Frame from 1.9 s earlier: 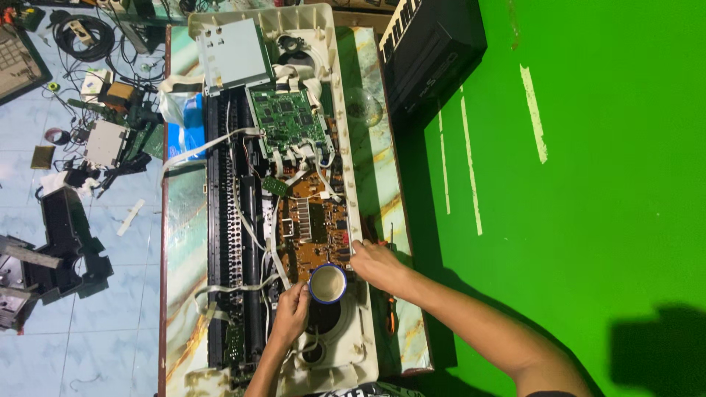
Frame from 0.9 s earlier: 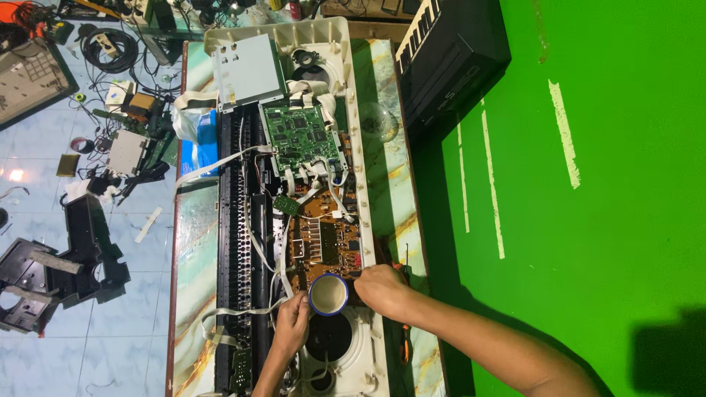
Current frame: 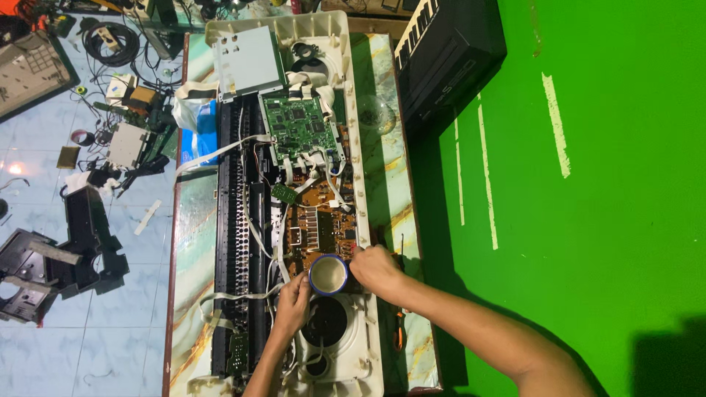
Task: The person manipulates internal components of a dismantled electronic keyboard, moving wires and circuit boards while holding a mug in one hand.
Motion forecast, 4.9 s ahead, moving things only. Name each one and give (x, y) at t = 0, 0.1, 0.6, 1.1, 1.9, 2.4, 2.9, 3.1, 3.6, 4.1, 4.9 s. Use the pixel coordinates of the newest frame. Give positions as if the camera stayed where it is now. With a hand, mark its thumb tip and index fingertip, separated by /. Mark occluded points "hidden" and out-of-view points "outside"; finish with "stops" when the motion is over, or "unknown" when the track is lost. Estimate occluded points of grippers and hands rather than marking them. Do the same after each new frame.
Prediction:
blue-rimmed mug: (328, 275) (326, 275) (326, 274) (327, 271) (326, 279) (327, 305) (330, 313) (331, 314) (330, 314) (331, 322) (325, 333)
small crumpled white wipe: hidden hidden hidden hidden (358, 274) (359, 294) (356, 298) (356, 299) (363, 313) (362, 315) (360, 355)
left hand: (307, 278)/(314, 285) (306, 276)/(311, 285) (306, 276)/(311, 286) (307, 273)/(311, 282) (304, 285)/(307, 296) (304, 309)/(309, 319) (308, 316)/(308, 329) (308, 316)/(310, 328) (308, 316)/(311, 327) (310, 323)/(307, 337) (302, 337)/(302, 352)
right hand: (364, 272)/(368, 273) (366, 275)/(369, 276) (362, 274)/(367, 277) (364, 271)/(367, 274) (370, 294)/(370, 290) (371, 318)/(373, 315) (373, 310)/(371, 305) (372, 314)/(371, 307) (374, 342)/(373, 337) (371, 343)/(373, 342) (365, 355)/(365, 349)

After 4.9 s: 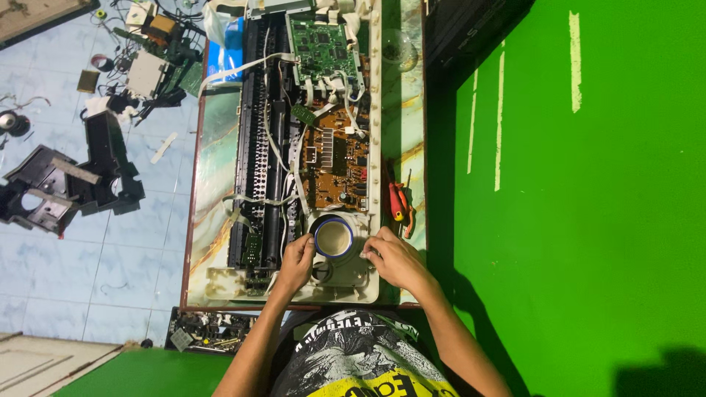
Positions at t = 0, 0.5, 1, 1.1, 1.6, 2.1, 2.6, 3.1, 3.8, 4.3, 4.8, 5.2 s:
blue-rimmed mug: (333, 238) (319, 251) (292, 265) (283, 268) (194, 288) (119, 296) (138, 258) (147, 196) (219, 213) (254, 209) (241, 215) (254, 207)
small crumpled white wipe: (364, 254) (348, 252) (316, 260) (305, 263) (204, 272) (138, 265) (147, 239) (161, 193) (226, 245) (247, 246) (226, 234) (246, 236)
left hand: (312, 239)/(310, 253) (297, 254)/(300, 267) (270, 271)/(272, 284) (261, 275)/(267, 283) (168, 299)/(181, 309) (91, 314)/(109, 322) (110, 268)/(121, 283) (120, 190)/(117, 205) (205, 194)/(198, 204) (252, 187)/(245, 188) (239, 191)/(244, 198) (252, 186)/(245, 189)
right hand: (368, 253)/(369, 250) (351, 252)/(350, 247) (322, 262)/(321, 257) (312, 263)/(312, 258) (211, 273)/(213, 266) (144, 267)/(147, 258) (151, 242)/(150, 232) (166, 197)/(168, 185) (224, 253)/(230, 250) (239, 254)/(248, 254) (217, 242)/(227, 241) (239, 241)/(248, 242)

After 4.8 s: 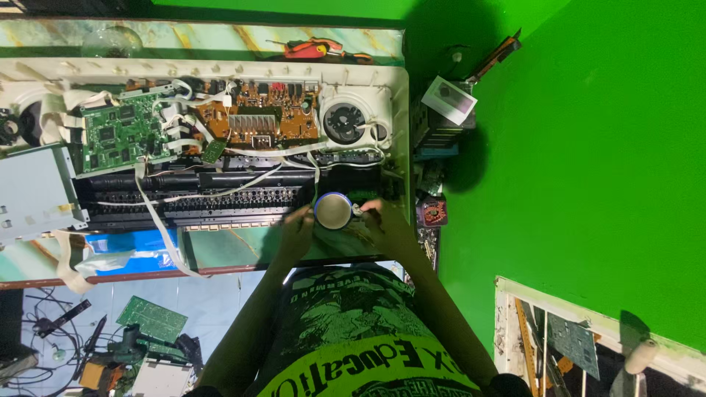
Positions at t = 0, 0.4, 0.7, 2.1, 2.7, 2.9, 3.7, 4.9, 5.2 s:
blue-rimmed mug: (333, 211) (324, 200) (318, 188) (316, 185) stops
small crumpled white wipe: (357, 210) (359, 190) (356, 173) hidden hidden (367, 173) (354, 172) hidden hidden
left hand: (309, 214)/(315, 211) (303, 203)/(305, 213) (298, 191)/(304, 201) (296, 188)/(297, 200) (297, 188)/(299, 198) (296, 188)/(298, 199) (296, 188)/(301, 194) stops
right hand: (367, 216)/(365, 208) (364, 196)/(364, 188) (357, 178)/(358, 172) (354, 181)/(356, 182) (347, 181)/(352, 178) (360, 178)/(363, 176) (355, 185)/(351, 177) (360, 179)/(360, 183) (354, 182)/(355, 183)

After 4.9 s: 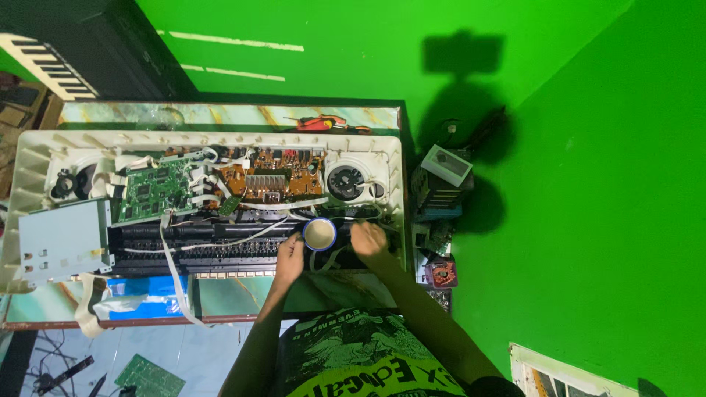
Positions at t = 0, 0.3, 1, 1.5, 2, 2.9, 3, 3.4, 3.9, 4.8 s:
blue-rimmed mug: (319, 234) (319, 232) (319, 235) (319, 233) (317, 233) (317, 236) (317, 236) (320, 236) (326, 236) (335, 236)
small crumpled white wipe: hidden hidden (351, 234) hidden hidden (345, 228) (354, 227) (355, 230) (356, 234) (375, 228)
left hand: (300, 239)/(306, 242) (300, 236)/(303, 242) (300, 238)/(302, 247) (299, 236)/(303, 245) (298, 237)/(300, 248) (297, 239)/(301, 249) (298, 240)/(301, 249) (301, 240)/(303, 249) (306, 238)/(306, 247) (316, 237)/(318, 246)
right hand: (355, 229)/(355, 233) (353, 233)/(354, 235) (357, 230)/(354, 229) (355, 237)/(358, 235) (361, 234)/(363, 238) (351, 226)/(352, 226) (355, 227)/(357, 226) (359, 229)/(361, 231) (356, 232)/(357, 230) (380, 229)/(377, 227)

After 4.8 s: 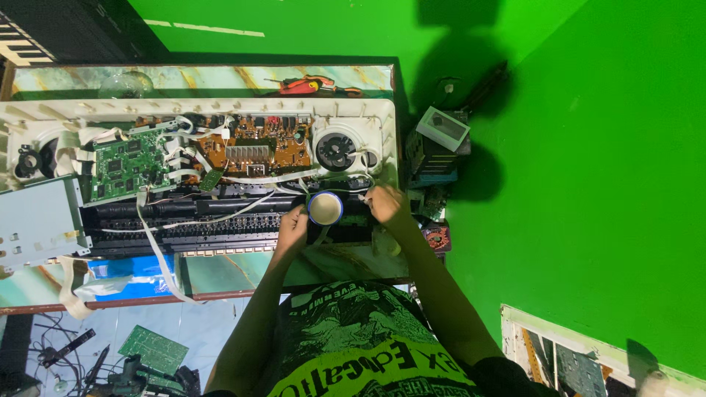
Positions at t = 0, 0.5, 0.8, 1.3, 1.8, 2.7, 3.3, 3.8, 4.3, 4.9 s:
small crumpled white wipe: (367, 200) (366, 198) (366, 198) (373, 193) (365, 190) (372, 190) (370, 186) (373, 190) (372, 184) (376, 174)
left hand: (306, 211)/(308, 220) (308, 209)/(313, 219) (309, 210)/(315, 218) (311, 211)/(321, 211) (313, 210)/(321, 211) (319, 209)/(328, 208) (321, 209)/(327, 218) stops
right hand: (372, 201)/(370, 198) (370, 201)/(372, 199) (369, 200)/(370, 196) (373, 202)/(372, 200) (368, 202)/(362, 192) (368, 205)/(371, 190) (370, 201)/(371, 203) (371, 208)/(370, 203) (371, 200)/(371, 198) (372, 185)/(373, 178)

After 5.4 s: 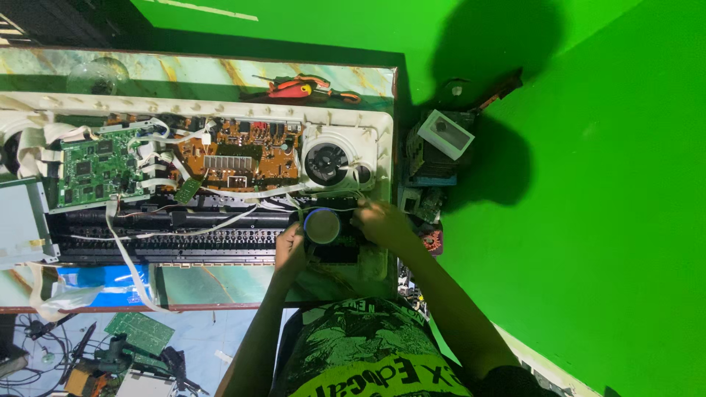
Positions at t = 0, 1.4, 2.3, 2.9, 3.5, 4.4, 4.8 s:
blue-rimmed mug: (321, 225) (308, 233) (314, 233) (300, 260) (264, 257) (242, 234) (238, 235)
small crumpled white wipe: (362, 202) (359, 200) (352, 213) (335, 255) (298, 241) (253, 216) hidden
left hand: (301, 229)/(310, 234) (286, 237)/(290, 247) (292, 238)/(291, 249) (278, 270)/(288, 278) (242, 265)/(249, 274) (217, 236)/(224, 232) (213, 235)/(221, 234)
right hand: (364, 222)/(359, 216) (342, 225)/(348, 224) (341, 229)/(344, 222) (336, 261)/(334, 247) (299, 248)/(300, 235) (252, 220)/(257, 219) (276, 222)/(277, 221)

